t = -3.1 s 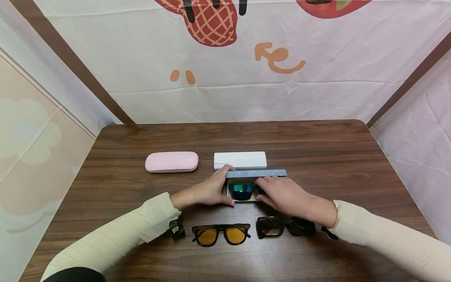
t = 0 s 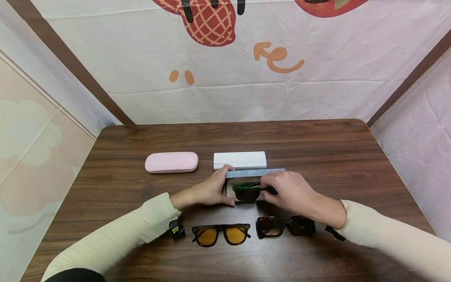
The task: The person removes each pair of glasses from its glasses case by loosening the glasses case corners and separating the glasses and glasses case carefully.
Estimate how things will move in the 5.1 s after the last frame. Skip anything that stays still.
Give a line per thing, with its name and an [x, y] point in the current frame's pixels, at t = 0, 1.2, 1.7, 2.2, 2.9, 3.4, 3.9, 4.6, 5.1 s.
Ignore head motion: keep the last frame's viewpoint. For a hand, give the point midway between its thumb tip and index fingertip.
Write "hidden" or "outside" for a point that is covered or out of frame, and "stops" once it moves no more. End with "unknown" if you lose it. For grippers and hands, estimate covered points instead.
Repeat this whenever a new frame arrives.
green sunglasses with blue mirrored lenses: [259, 191] [281, 194] [293, 196] [306, 199] [330, 206] [344, 215] [348, 218] stops
right hand: [255, 191] [279, 193] [289, 195] [302, 196] [327, 203] [339, 211] [343, 215] [342, 220] [342, 220]

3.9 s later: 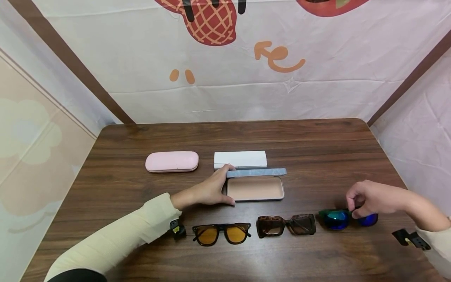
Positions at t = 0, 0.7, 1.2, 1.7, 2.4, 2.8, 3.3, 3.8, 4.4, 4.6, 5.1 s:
right hand: [344, 214] [342, 219] [343, 220] [342, 219] [336, 211] [324, 199] [312, 189] [306, 181] unknown

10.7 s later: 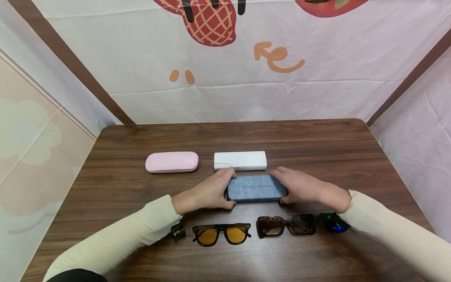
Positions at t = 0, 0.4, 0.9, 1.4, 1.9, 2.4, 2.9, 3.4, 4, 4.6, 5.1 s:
blue-grey glasses case: [257, 188] [258, 188] [262, 188] [268, 185] [276, 181] [287, 175] [295, 168] [304, 162] stops
left hand: [228, 191] [228, 191] [231, 191] [238, 188] [246, 184] [257, 178] [266, 171] [274, 165] [278, 163] stops
right hand: [265, 187] [265, 187] [269, 186] [277, 183] [285, 178] [295, 172] [304, 166] [311, 160] stops

